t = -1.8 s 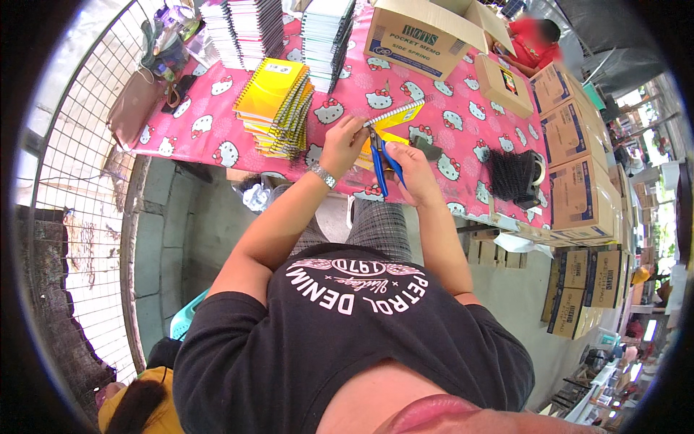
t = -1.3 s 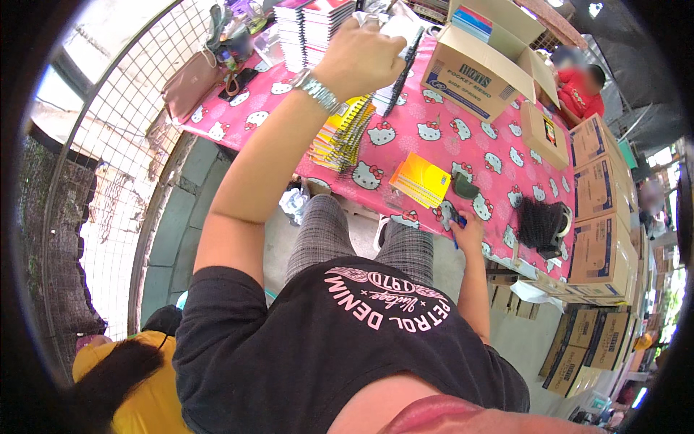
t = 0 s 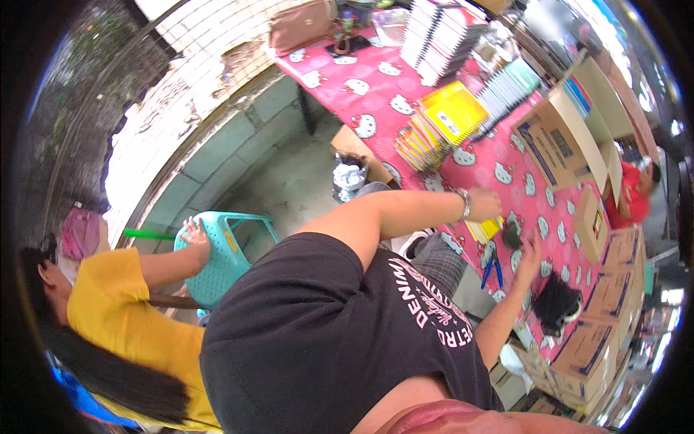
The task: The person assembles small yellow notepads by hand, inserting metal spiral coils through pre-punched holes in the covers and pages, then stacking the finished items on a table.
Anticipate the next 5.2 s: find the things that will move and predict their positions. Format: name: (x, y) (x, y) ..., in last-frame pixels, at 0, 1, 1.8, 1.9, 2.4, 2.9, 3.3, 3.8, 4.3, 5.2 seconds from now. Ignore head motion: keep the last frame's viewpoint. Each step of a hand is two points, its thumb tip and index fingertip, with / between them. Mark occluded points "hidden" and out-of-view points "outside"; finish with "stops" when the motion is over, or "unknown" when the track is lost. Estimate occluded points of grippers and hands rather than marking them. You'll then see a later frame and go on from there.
dark green pad: (512, 235) hidden (514, 237) (517, 232) (517, 237) (514, 227) (516, 226) (511, 216) (518, 218) (521, 249)
yellow spiral notepad: (484, 226) (487, 217) (490, 218) (487, 216) (491, 216) (486, 220) (487, 219) (487, 216) (488, 219) (495, 215)
left hand: (487, 215)/(490, 212) (498, 217)/(500, 210) (504, 227)/(509, 221) (504, 225)/(508, 219) (506, 227)/(509, 218) (487, 223)/(495, 208) (489, 223)/(498, 207) (489, 222)/(497, 204) (494, 211)/(502, 203) (498, 199)/(497, 195)
right hand: (529, 242)/(533, 230) (505, 227)/(510, 218) (511, 232)/(516, 222) (511, 225)/(515, 217) (522, 225)/(531, 226) (525, 235)/(514, 214) (516, 227)/(511, 212) (514, 222)/(509, 209) (523, 224)/(517, 205) (524, 243)/(538, 241)

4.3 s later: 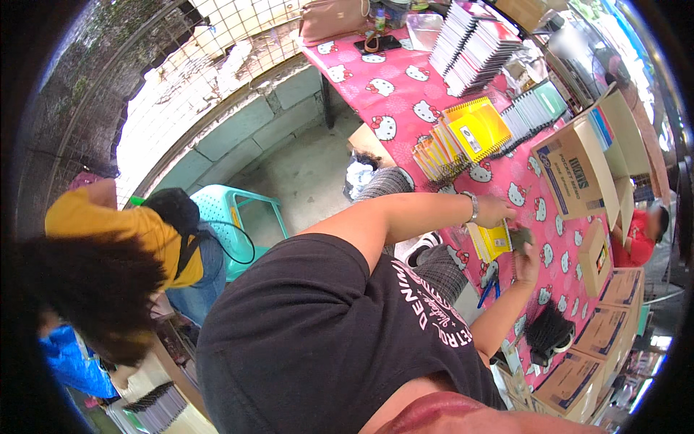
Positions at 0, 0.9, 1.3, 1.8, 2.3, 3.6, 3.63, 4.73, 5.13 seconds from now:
blue-handled pliers: (490, 289) (490, 289) (490, 289) (491, 284) (491, 278) (529, 290) stops
dark green pad: (522, 239) (521, 269) stops
yellow spiral notepad: (491, 235) (499, 232) (493, 227) (486, 225) (493, 224) (466, 116) (470, 118) (464, 116) (464, 116)
left hand: (498, 228)/(507, 221) (504, 216)/(503, 212) (496, 216)/(499, 206) (491, 214)/(496, 204) (494, 208)/(495, 200) (454, 104)/(449, 89) (463, 110)/(459, 95) (495, 228)/(500, 222) (499, 234)/(500, 223)
right hand: (526, 245)/(522, 225) (524, 263)/(538, 263) (497, 233)/(507, 217) (497, 226)/(502, 212) (476, 278)/(495, 273) (533, 298)/(538, 301) (532, 300)/(538, 303) (510, 246)/(516, 238) (502, 248)/(510, 242)

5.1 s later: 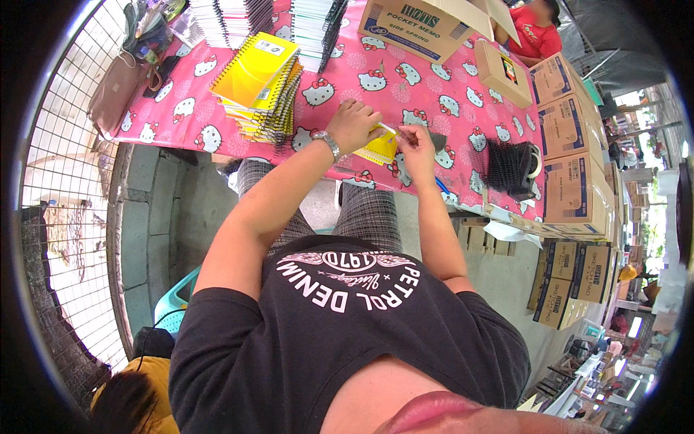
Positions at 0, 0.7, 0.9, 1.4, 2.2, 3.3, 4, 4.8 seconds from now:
blue-handled pliers: (439, 186) (439, 186) (439, 186) (439, 186) (439, 186) (439, 186) (439, 186) (358, 143)
dark green pad: (437, 141) (437, 141) (437, 141) (437, 141) (413, 135) (392, 120) (407, 114) (426, 137)
left hand: (382, 132)/(375, 122) (385, 136)/(378, 125) (387, 137)/(386, 127) (393, 141)/(398, 130) (385, 148)/(381, 128) (371, 130)/(370, 115) (370, 123)/(367, 113) (356, 127)/(355, 121)
right hand: (397, 139)/(401, 129) (401, 148)/(400, 135) (404, 144)/(402, 129) (406, 145)/(409, 132) (410, 143)/(395, 128) (403, 125)/(388, 110) (397, 122)/(401, 109) (363, 150)/(372, 128)

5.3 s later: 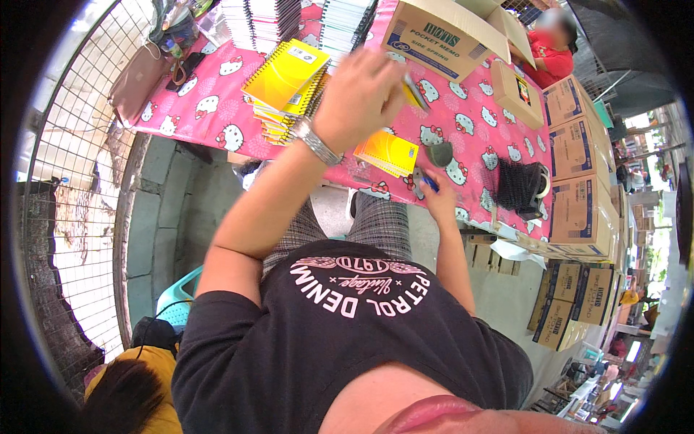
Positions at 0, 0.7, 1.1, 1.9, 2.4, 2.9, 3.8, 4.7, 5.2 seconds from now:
blue-handled pliers: (427, 180) hidden hidden (439, 196) stops
yellow spiral notepad: (399, 91) (296, 77) (300, 71) (431, 139) (416, 156) (278, 38) (227, 108) stops
bundle of yellow spiral notepads: (287, 84) (296, 84) (298, 78) (435, 129) (420, 144) (284, 41) (230, 112) stops
bundle of yellow spiral notepads: hidden (289, 104) (289, 104) (289, 104) (289, 104) (289, 104) (298, 96) (426, 124) (421, 141)
left hand: (393, 87)/(398, 72) (313, 43)/(306, 63) (307, 48)/(307, 64) (431, 141)/(418, 101) (416, 167)/(409, 120) (291, 46)/(297, 26) (265, 58)/(267, 71) (426, 122)/(415, 88) (413, 161)/(407, 111)
right hand: (421, 182)/(425, 169) (313, 63)/(302, 63) (310, 61)/(296, 59) (417, 148)/(460, 118) (403, 170)/(426, 145) (401, 104)/(440, 45) (326, 91)/(330, 90) (420, 139)/(449, 106) (403, 165)/(437, 129)

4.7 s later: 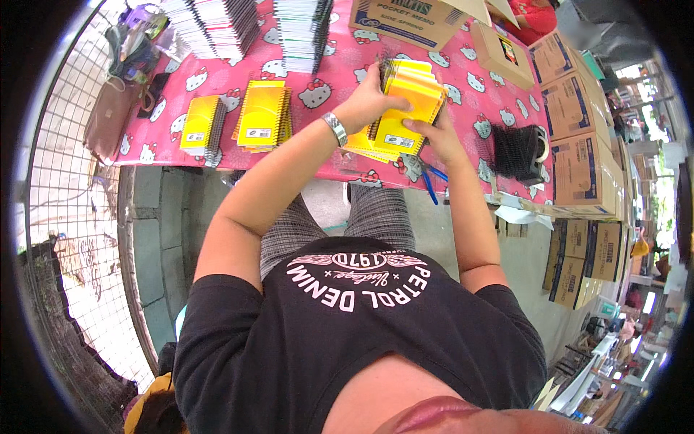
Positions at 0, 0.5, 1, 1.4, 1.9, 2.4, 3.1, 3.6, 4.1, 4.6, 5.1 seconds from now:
bundle of yellow spiral notepads: (408, 106) (407, 121) (406, 120) (258, 72) (193, 113) (190, 116) (186, 131) stops
bundle of yellow spiral notepads: (264, 114) (264, 114) (264, 114) (264, 114) (264, 114) (264, 114) (268, 112) (328, 90) (405, 125) (341, 88) (174, 107)
left hand: (407, 103)/(390, 67) (400, 145)/(387, 92) (401, 151)/(385, 94) (261, 69)/(264, 59) (191, 98)/(198, 108) (182, 90)/(168, 87) (279, 88)/(262, 92) (326, 79)/(310, 71) (404, 143)/(388, 103) (343, 97)/(329, 66) (180, 84)/(179, 92)
right hand: (403, 122)/(431, 80) (390, 150)/(422, 105) (399, 152)/(406, 127) (267, 77)/(282, 52) (188, 102)/(204, 107) (244, 68)/(260, 61) (274, 107)/(269, 107) (327, 94)/(340, 72) (388, 149)/(412, 119) (357, 104)/(366, 64) (182, 100)/(205, 105)

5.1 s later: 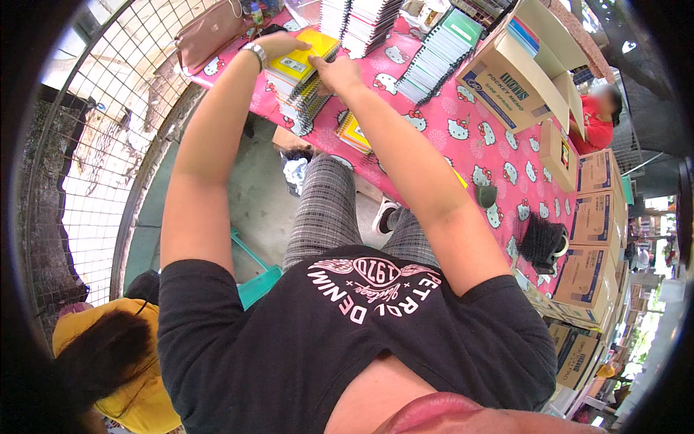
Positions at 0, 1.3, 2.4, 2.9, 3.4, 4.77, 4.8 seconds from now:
yellow unbound notepad: (460, 178) (460, 178) (460, 178) (460, 178) (460, 178) (446, 180) (446, 180)
bundle of yellow spiral notepads: (355, 131) (430, 132) (343, 35) (311, 45) (311, 43) (293, 37) (293, 37)
left hand: (314, 43)/(304, 50) (420, 129)/(419, 110) (345, 24)/(345, 32) (311, 18)/(317, 37) (301, 26)/(298, 33) (430, 197)/(436, 193) (430, 196)/(436, 193)
right hand: (312, 58)/(325, 76) (428, 141)/(433, 132) (367, 41)/(387, 33) (342, 26)/(312, 31) (430, 13)/(397, 6) (513, 236)/(518, 235) (513, 236)/(518, 235)

